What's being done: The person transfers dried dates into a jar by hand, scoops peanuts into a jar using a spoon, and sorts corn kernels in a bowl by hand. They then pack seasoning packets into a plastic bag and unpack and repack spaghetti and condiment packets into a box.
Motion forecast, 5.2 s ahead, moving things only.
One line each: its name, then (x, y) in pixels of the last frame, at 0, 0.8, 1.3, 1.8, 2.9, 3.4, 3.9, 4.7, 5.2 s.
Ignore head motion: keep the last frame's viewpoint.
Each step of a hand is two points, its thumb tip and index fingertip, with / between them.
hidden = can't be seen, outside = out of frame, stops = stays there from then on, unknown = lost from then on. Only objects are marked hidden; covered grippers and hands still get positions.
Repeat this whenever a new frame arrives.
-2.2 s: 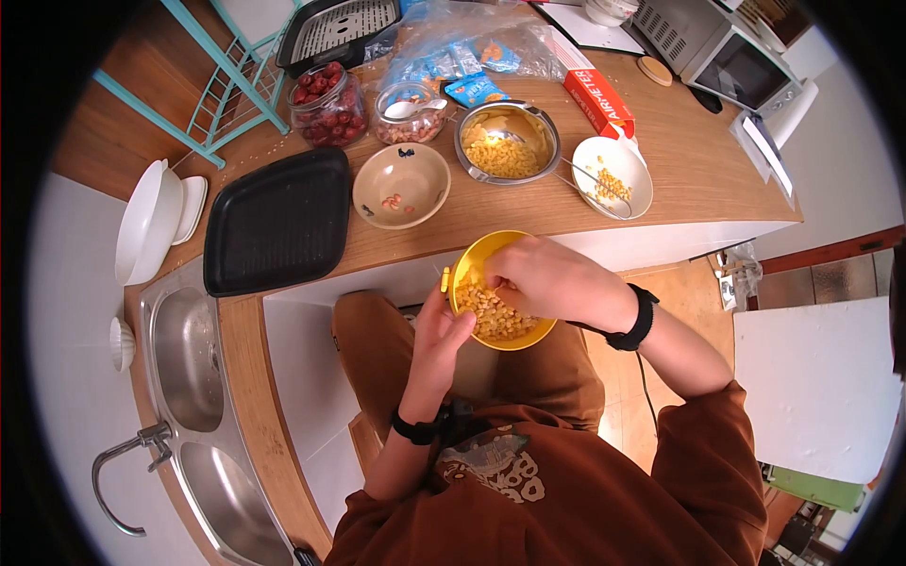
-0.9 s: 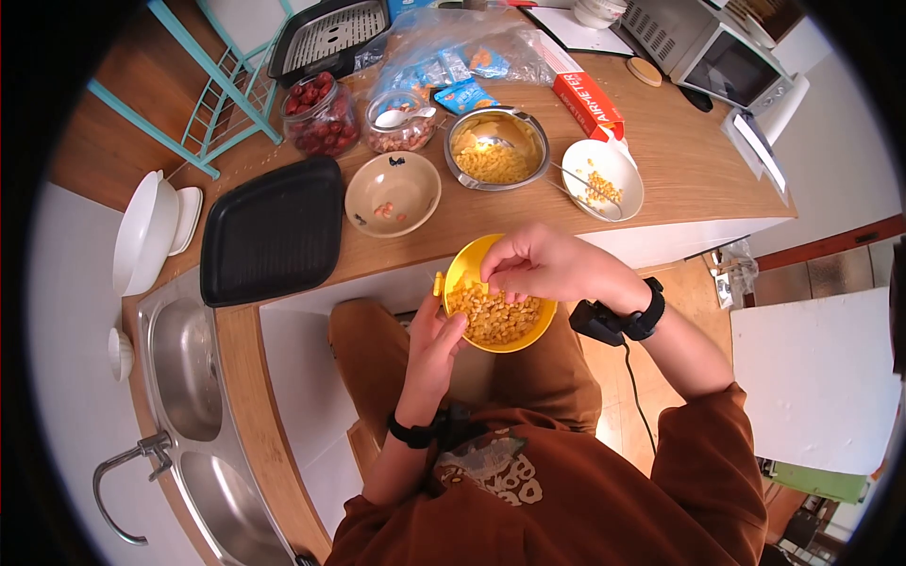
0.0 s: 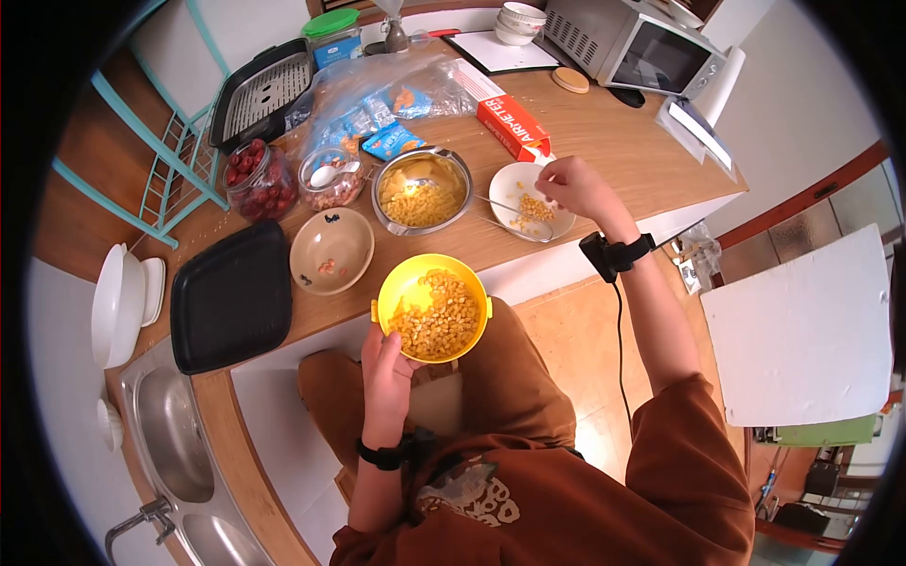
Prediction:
white bowl with a few corn kernels: (531, 201) (531, 201) (531, 201) (515, 199) (475, 212) stops
left hand: (391, 332)/(399, 302) (391, 335)/(398, 308) (390, 333)/(397, 307) (389, 326)/(398, 299) (400, 342)/(405, 313) (401, 343)/(406, 314) (394, 337)/(399, 311) (403, 346)/(398, 315) (389, 334)/(394, 307)
right hand: (538, 190)/(542, 190) (519, 242)/(525, 210) (523, 180)/(527, 153) (545, 218)/(559, 209) (438, 321)/(428, 319) (435, 299)/(427, 306) (505, 232)/(507, 223) (439, 318)/(438, 313) (419, 176)/(417, 176)

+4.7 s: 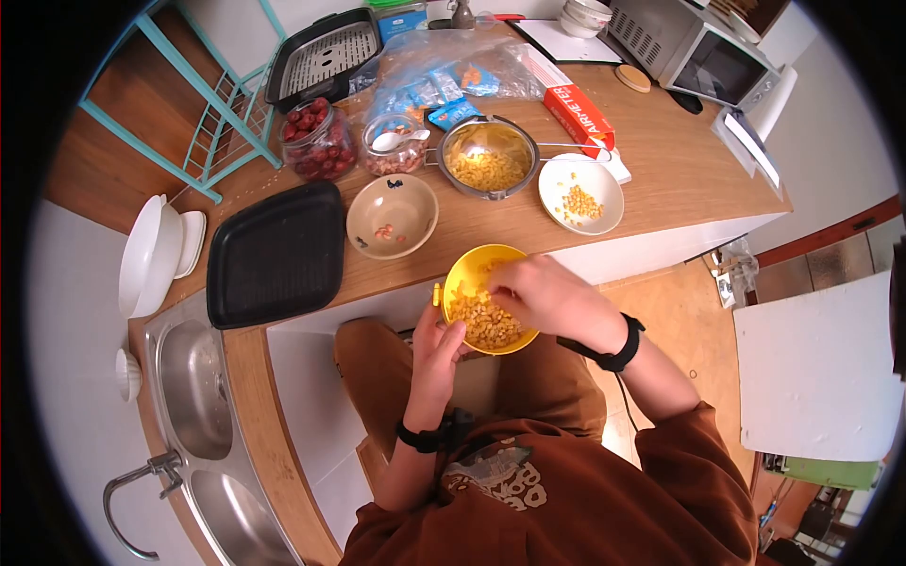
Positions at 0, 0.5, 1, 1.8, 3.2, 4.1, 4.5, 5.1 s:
left hand: (459, 319)/(456, 288) (446, 306)/(452, 279) (448, 310)/(447, 281) (450, 312)/(452, 283) (451, 316)/(453, 286) (443, 309)/(446, 283) stops
right hand: (500, 295)/(499, 290) (492, 151)/(489, 152) (496, 293)/(492, 281) (495, 228)/(489, 231) (497, 282)/(496, 275) (497, 202)/(487, 208) (572, 180)/(570, 186) (508, 151)/(512, 150)

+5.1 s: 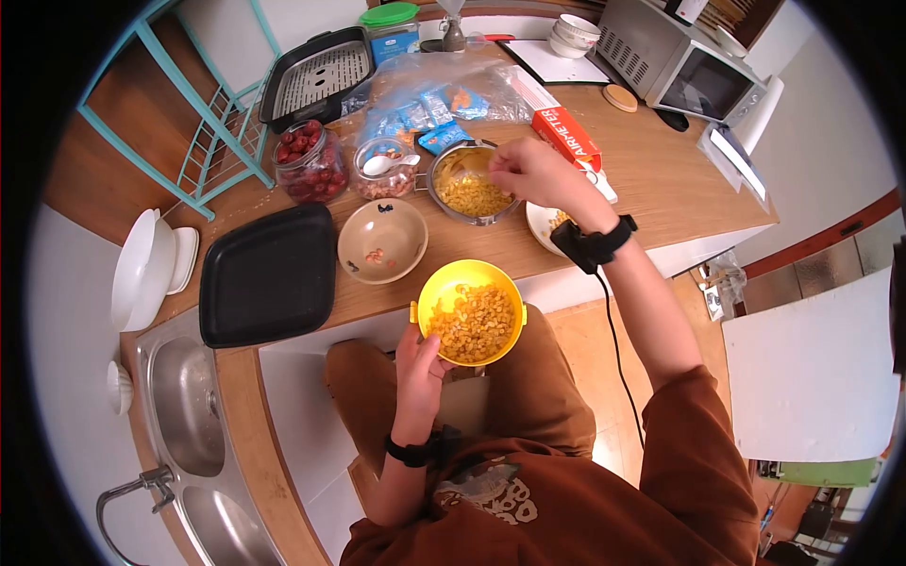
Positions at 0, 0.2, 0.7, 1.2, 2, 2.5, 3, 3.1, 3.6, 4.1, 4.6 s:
yellow bowl of corn kernels: (470, 313) (463, 312) (460, 321) (470, 320) (469, 315) (466, 315) (466, 321) (467, 321) (469, 320) (464, 310) (482, 264)
left hand: (431, 334)/(435, 305) (424, 333)/(429, 304) (442, 342)/(432, 309) (442, 341)/(433, 308) (436, 335)/(431, 305) (433, 336)/(427, 304) (445, 342)/(431, 307) (445, 342)/(432, 308) (441, 341)/(433, 308) (430, 330)/(432, 303) (452, 279)/(449, 265)
right hand: (496, 176)/(500, 175) (487, 179)/(491, 169) (475, 323)/(477, 311) (472, 308)/(466, 304) (554, 211)/(555, 218) (498, 208)/(496, 202) (489, 319)/(491, 317) (489, 315)/(491, 313) (475, 276)/(470, 284) (503, 187)/(499, 184) (518, 281)/(523, 258)

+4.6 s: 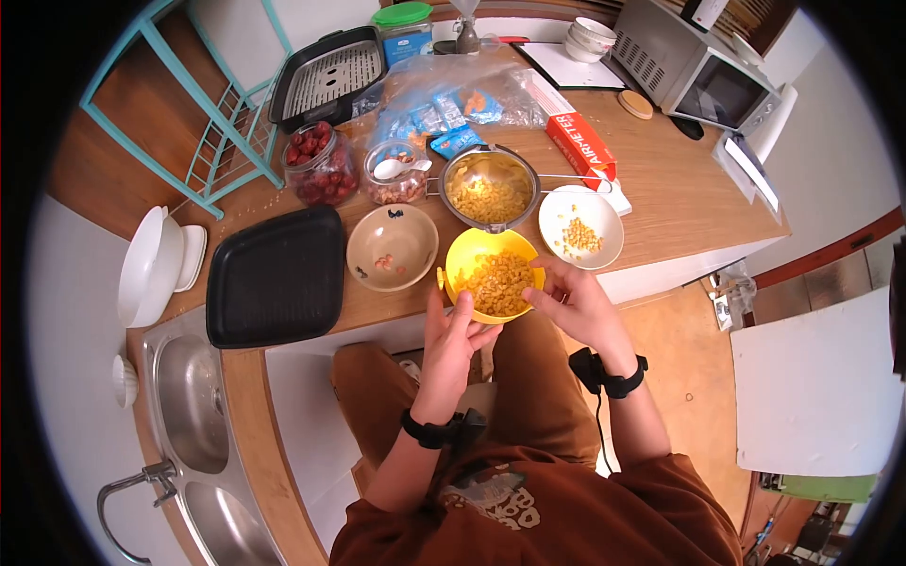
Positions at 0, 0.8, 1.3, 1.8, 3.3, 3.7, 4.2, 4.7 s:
yellow bowl of corn kernels: (493, 275) (490, 252) (495, 244) (495, 238) (525, 203) stops
left hand: (462, 290)/(459, 274) (477, 314)/(462, 287) (503, 298)/(473, 271) (504, 296)/(473, 268) (489, 258)/(489, 258) (495, 250)/(491, 254) (479, 227)/(491, 220) (476, 175)/(475, 167)
right hand: (529, 293)/(535, 269) (525, 265)/(526, 256) (513, 250)/(512, 245) (509, 231)/(508, 240) (526, 194)/(516, 194) (548, 205)/(535, 205) (543, 213)/(532, 215) (521, 206)/(523, 204)

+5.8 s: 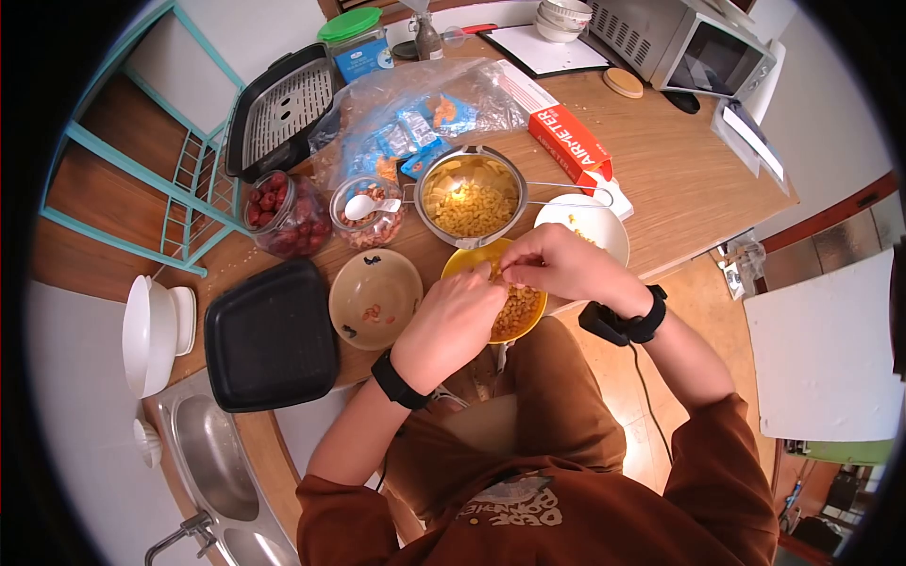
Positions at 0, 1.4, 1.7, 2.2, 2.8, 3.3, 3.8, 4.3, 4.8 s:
left hand: (481, 304)/(486, 300) (473, 258)/(480, 251) (462, 213)/(465, 198) (477, 315)/(470, 315) (471, 298)/(476, 296) (471, 298)/(482, 294) (490, 305)/(490, 305) (486, 297)/(491, 291) (451, 219)/(454, 193)
right hand: (512, 276)/(508, 271) (503, 225)/(491, 226) (506, 226)/(495, 221) (512, 298)/(511, 292) (511, 284)/(501, 281) (525, 259)/(508, 256) (536, 268)/(522, 260) (543, 252)/(532, 263) (511, 188)/(500, 190)

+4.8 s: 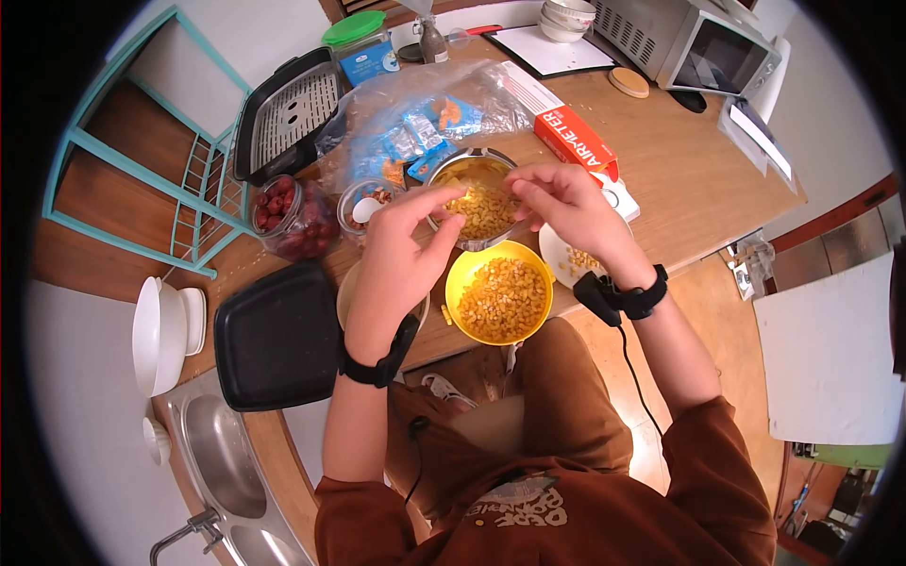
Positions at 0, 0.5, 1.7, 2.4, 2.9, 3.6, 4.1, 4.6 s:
clear plastic bag: (422, 113) (422, 113) (389, 97) (490, 365) (479, 438) (480, 493) (457, 451) (479, 476)
left hand: (455, 222)/(457, 197) (468, 364)/(463, 344) (407, 407)/(398, 393) (334, 419)/(337, 353) (322, 447)/(322, 435) (434, 502)/(426, 501) (374, 477)/(385, 491) (447, 495)/(418, 459)
right hand: (514, 191)/(504, 193) (578, 282)/(563, 278) (396, 28)/(406, 29) (679, 252)/(604, 254) (578, 348)/(556, 355) (430, 483)/(413, 452) (512, 430)/(533, 436) (478, 461)/(502, 469)

